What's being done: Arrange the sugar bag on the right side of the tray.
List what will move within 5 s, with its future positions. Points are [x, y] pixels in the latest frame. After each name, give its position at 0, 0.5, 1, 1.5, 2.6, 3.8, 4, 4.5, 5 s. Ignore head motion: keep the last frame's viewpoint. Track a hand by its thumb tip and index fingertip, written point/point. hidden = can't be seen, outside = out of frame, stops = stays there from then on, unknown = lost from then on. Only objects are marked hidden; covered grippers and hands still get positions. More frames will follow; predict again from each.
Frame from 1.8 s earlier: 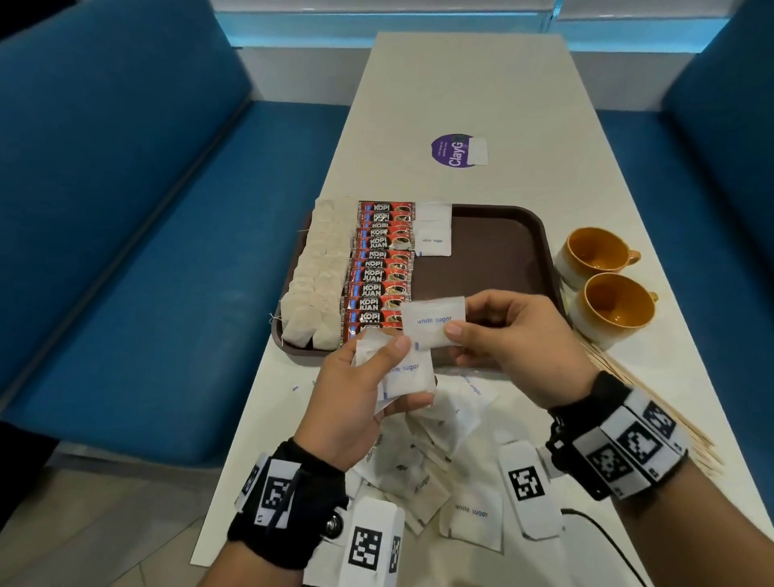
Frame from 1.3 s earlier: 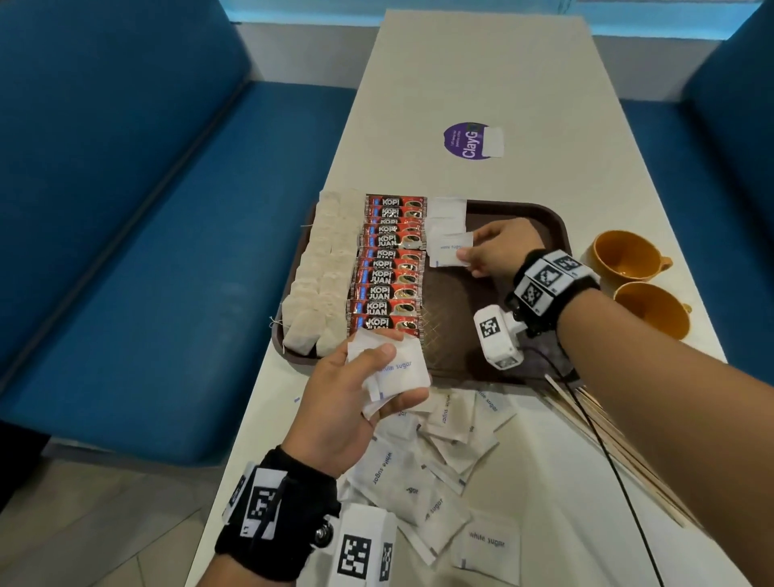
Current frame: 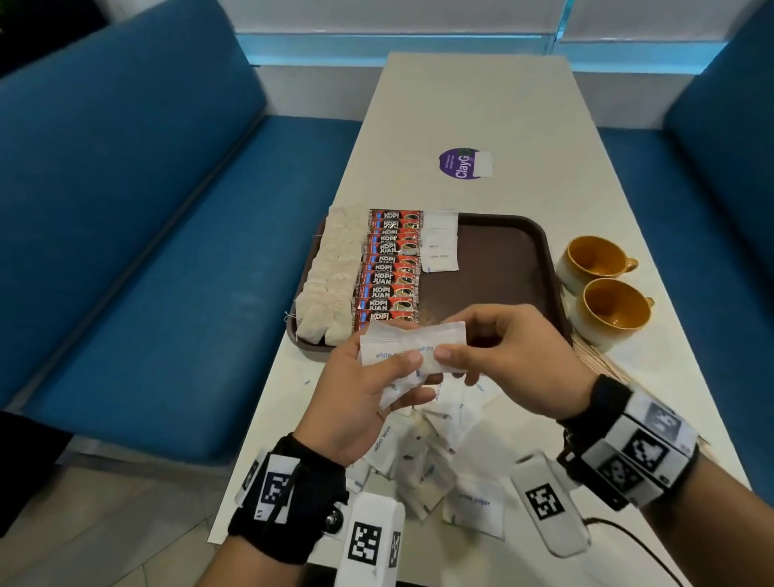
stack of white sugar packets: [392, 366] [391, 372] [377, 351] [377, 347] [388, 368] [375, 356] [369, 355] [380, 356] [378, 372]
white sugar packet: [433, 346] [431, 355] [449, 264] [439, 268] [440, 269] hidden hidden hidden hidden
white sugar packet: hidden hidden hidden hidden [429, 364] [440, 277] [438, 273] stops
white sugar packet: hidden hidden hidden hidden hidden [386, 339] [380, 338] [391, 333] [431, 333]
left hand: [419, 352]/[417, 328] [407, 333]/[421, 338] [386, 348]/[395, 325] [388, 344]/[389, 321] [399, 331]/[404, 327] [388, 347]/[391, 324] [383, 345]/[388, 323] [396, 342]/[395, 318] [388, 341]/[393, 333]
right hand: [438, 353]/[437, 340] [442, 363]/[438, 350] [458, 271]/[462, 260] [449, 275]/[460, 262] [445, 369]/[440, 352] [442, 281]/[454, 270] [442, 277]/[461, 264] [407, 302]/[422, 296] [447, 336]/[441, 333]

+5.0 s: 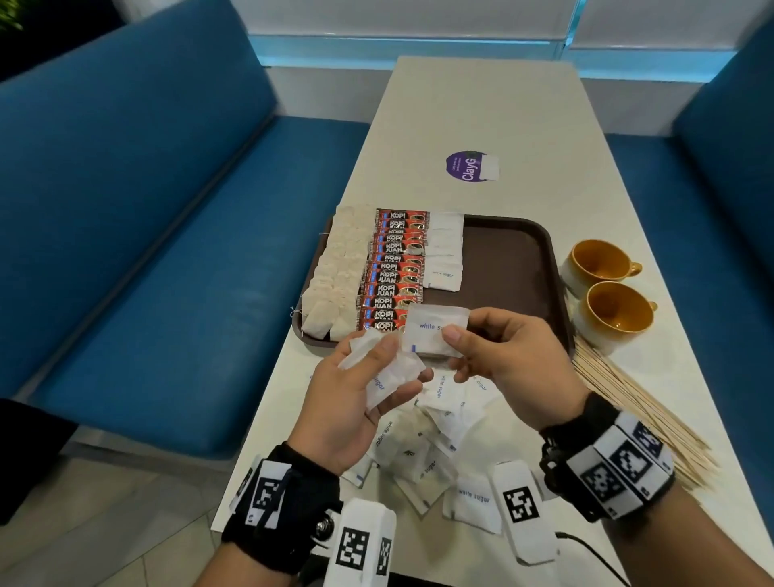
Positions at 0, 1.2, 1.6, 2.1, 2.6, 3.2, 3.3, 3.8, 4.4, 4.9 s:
stack of white sugar packets: [382, 367] [372, 348] [380, 344] [399, 363] [405, 405] [407, 385] [402, 379] [372, 363] [370, 359] [413, 354]
white sugar packet: [435, 329] [442, 286] [442, 283] [442, 283] [442, 283] [442, 283] [442, 283] [442, 283] hidden hidden
white sugar packet: hidden hidden hidden [425, 357] [459, 406] [454, 369] [449, 361] [447, 296] [441, 296] [441, 294]
left hand: [393, 336]/[397, 329] [377, 356]/[382, 327] [390, 350]/[390, 322] [435, 371]/[420, 337] [433, 393]/[427, 373] [425, 367]/[430, 353] [413, 359]/[421, 347] [376, 354]/[386, 343] [370, 380]/[380, 357] [430, 362]/[428, 332]
right hand: [451, 333]/[445, 330] [450, 287]/[467, 275] [445, 280]/[452, 281] [445, 360]/[442, 359] [468, 388]/[459, 389] [482, 381]/[469, 377] [473, 369]/[469, 371] [458, 301]/[465, 301] [453, 291]/[465, 288] [448, 350]/[455, 339]

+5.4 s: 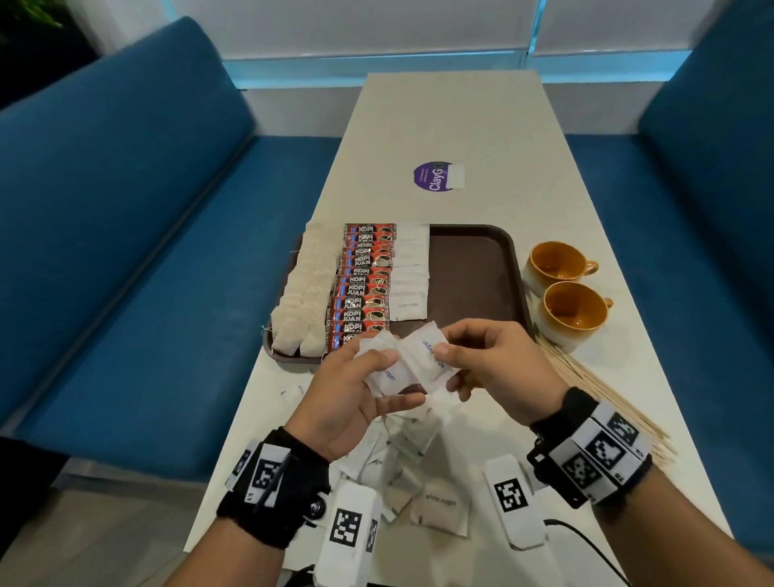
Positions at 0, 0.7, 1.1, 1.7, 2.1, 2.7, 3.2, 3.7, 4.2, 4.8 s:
stack of white sugar packets: [385, 364] [390, 380] [368, 346] [351, 335] [351, 340] [348, 345] [359, 350] [365, 370] [366, 360] [357, 370]
white sugar packet: [428, 355] [390, 354] [384, 348] [409, 316] [408, 314] [405, 315] [396, 312] [396, 312] [396, 312] hidden
white sugar packet: hidden hidden hidden hidden hidden hidden [385, 340] [403, 353] [399, 365] [416, 315]
left hand: [394, 355]/[402, 339] [387, 377]/[404, 351] [384, 353]/[385, 331] [369, 349]/[359, 326] [339, 343]/[353, 325] [345, 353]/[358, 333] [377, 352]/[372, 333] [359, 368]/[380, 335] [386, 360]/[379, 329] [376, 368]/[370, 345]
right hand: [437, 351]/[433, 350] [417, 358]/[411, 347] [412, 351]/[405, 343] [420, 319]/[420, 314] [416, 316]/[425, 307] [415, 303]/[431, 305] [386, 351]/[394, 343] [404, 358]/[404, 347] [407, 332]/[413, 318] [420, 320]/[425, 310]

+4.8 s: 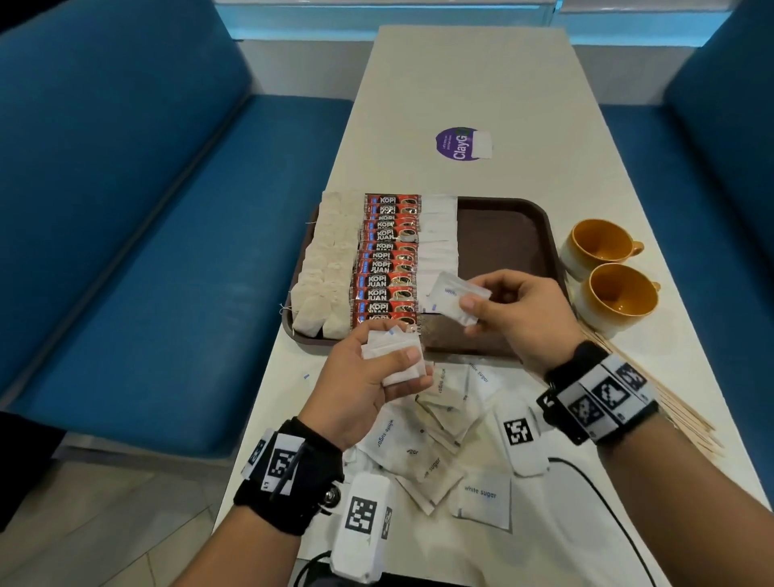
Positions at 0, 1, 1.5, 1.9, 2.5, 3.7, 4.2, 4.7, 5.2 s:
stack of white sugar packets: [394, 356] [373, 360] [369, 353] [389, 342] [389, 356] [371, 357] [388, 343] hidden hidden
white sugar packet: [457, 298] [436, 304] [437, 300] [437, 297] [437, 297] hidden hidden hidden hidden
white sugar packet: hidden hidden hidden [418, 339] [444, 334] [438, 314] [433, 306] stops
white sugar packet: hidden hidden hidden hidden hidden hidden [408, 338] [435, 343] [426, 336]
left hand: [416, 354]/[407, 329] [382, 349]/[382, 333] [369, 367]/[380, 326] [415, 358]/[407, 323] [400, 342]/[405, 334] [370, 368]/[381, 337] [406, 353]/[405, 324] [413, 336]/[416, 333] [408, 341]/[402, 330]
right hand: [462, 303]/[466, 292] [428, 321]/[428, 284] [430, 287]/[439, 264] [420, 348]/[420, 332] [454, 338]/[451, 334] [441, 312]/[461, 294] [418, 344]/[427, 329] [450, 344]/[439, 335] [443, 345]/[445, 327]

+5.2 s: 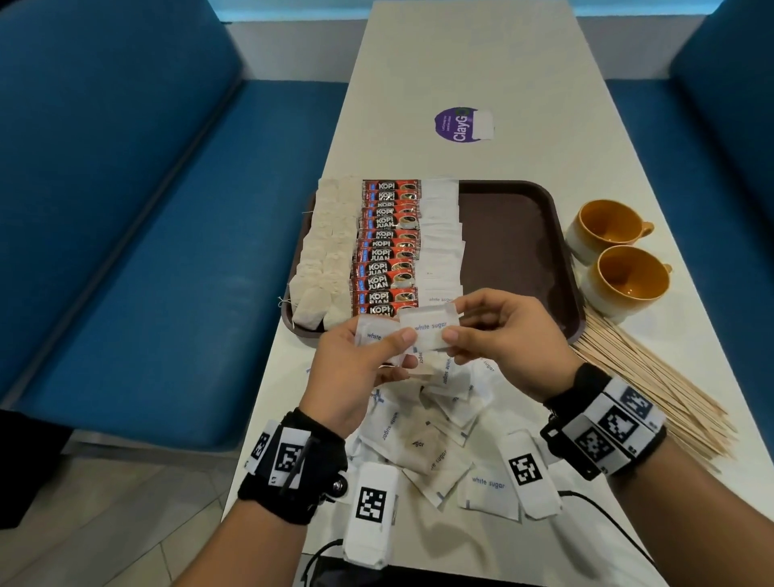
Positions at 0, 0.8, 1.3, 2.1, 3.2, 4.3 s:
white sugar packet: [429, 327] [442, 316] [439, 316] [451, 315] hidden hidden
white sugar packet: [377, 333] [371, 343] [389, 327] [419, 314] [440, 316] [440, 319]
left hand: [411, 332]/[404, 321] [379, 343]/[385, 330] [384, 338]/[371, 318] [398, 315]/[397, 330] [438, 356]/[429, 319] [429, 352]/[421, 319]
right hand: [448, 335]/[449, 317] [452, 318]/[460, 290] [450, 295]/[461, 283] [460, 304]/[458, 295] [446, 320]/[458, 284] [452, 263]/[464, 229]

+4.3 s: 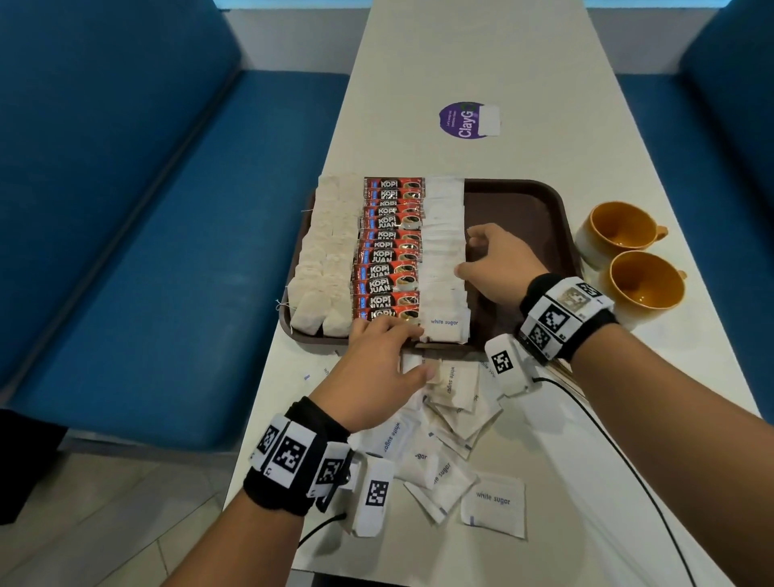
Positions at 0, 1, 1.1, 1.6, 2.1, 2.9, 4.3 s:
bunch of white sugar packets: hidden [382, 481] [382, 481] [382, 481] [381, 439] [416, 448] [354, 445]
white sugar packet: hidden hidden hidden [480, 447] [499, 412] [417, 412] hidden
left hand: [433, 361]/[425, 326] [382, 510]/[405, 455] [391, 504]/[398, 440] [388, 502]/[410, 434] [366, 437]/[363, 447] [434, 428]/[436, 402] [375, 471]/[363, 466]
right hand: [458, 266]/[470, 231] [472, 498]/[448, 445] [478, 490]/[458, 445] [474, 474]/[446, 420] [501, 411]/[480, 396] [425, 438]/[440, 408] [468, 448]/[475, 395]

